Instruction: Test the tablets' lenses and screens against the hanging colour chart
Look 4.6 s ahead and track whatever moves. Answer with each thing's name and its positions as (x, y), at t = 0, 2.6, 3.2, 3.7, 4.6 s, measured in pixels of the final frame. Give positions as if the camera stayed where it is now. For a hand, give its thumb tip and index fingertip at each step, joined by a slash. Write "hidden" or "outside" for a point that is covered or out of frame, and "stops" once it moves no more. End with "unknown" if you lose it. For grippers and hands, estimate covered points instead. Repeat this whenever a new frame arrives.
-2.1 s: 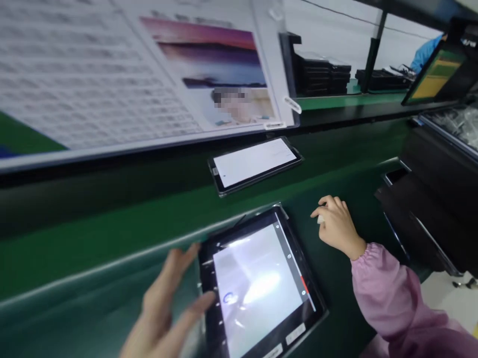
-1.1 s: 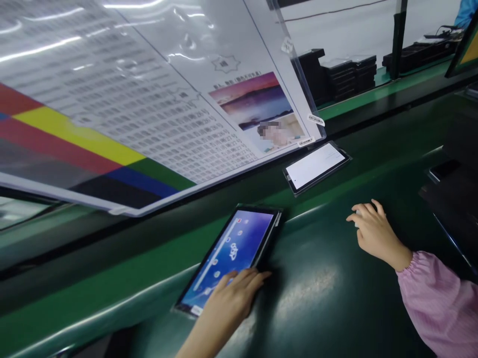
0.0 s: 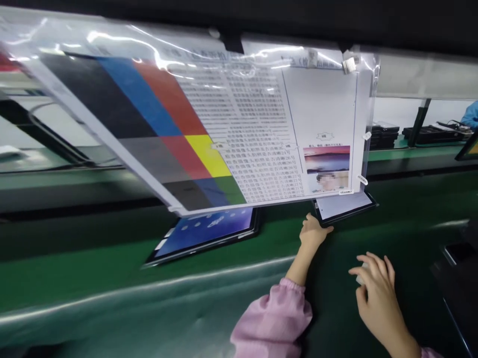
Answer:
black tablet with one white label: (344, 204) (327, 353) (319, 356) outside outside
small white sponge pad: (362, 275) (395, 290) stops
right hand: (367, 287)/(350, 278) (354, 285)/(351, 275) (356, 286)/(348, 280) (353, 294)/(343, 287) (354, 291)/(346, 280)

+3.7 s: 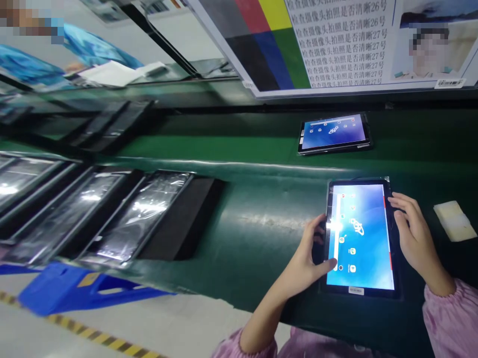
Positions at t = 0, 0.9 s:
left hand: (332, 256)/(324, 216) (333, 182)/(330, 173)

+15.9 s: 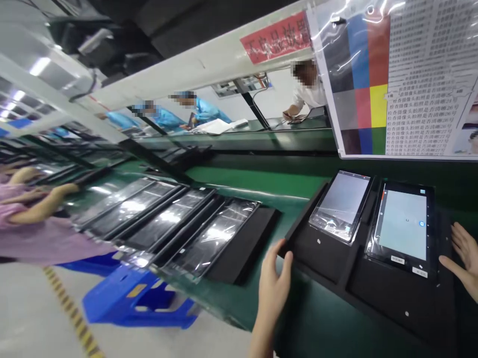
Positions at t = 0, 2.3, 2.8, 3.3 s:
black foam tray holding two tablets: (362, 254) (368, 306) (376, 315) (368, 307)
left hand: (289, 254)/(287, 240) (299, 264)/(292, 250) (306, 269)/(297, 254) (305, 267)/(295, 253)
right hand: (440, 251)/(456, 223) (453, 322)/(451, 252) unknown

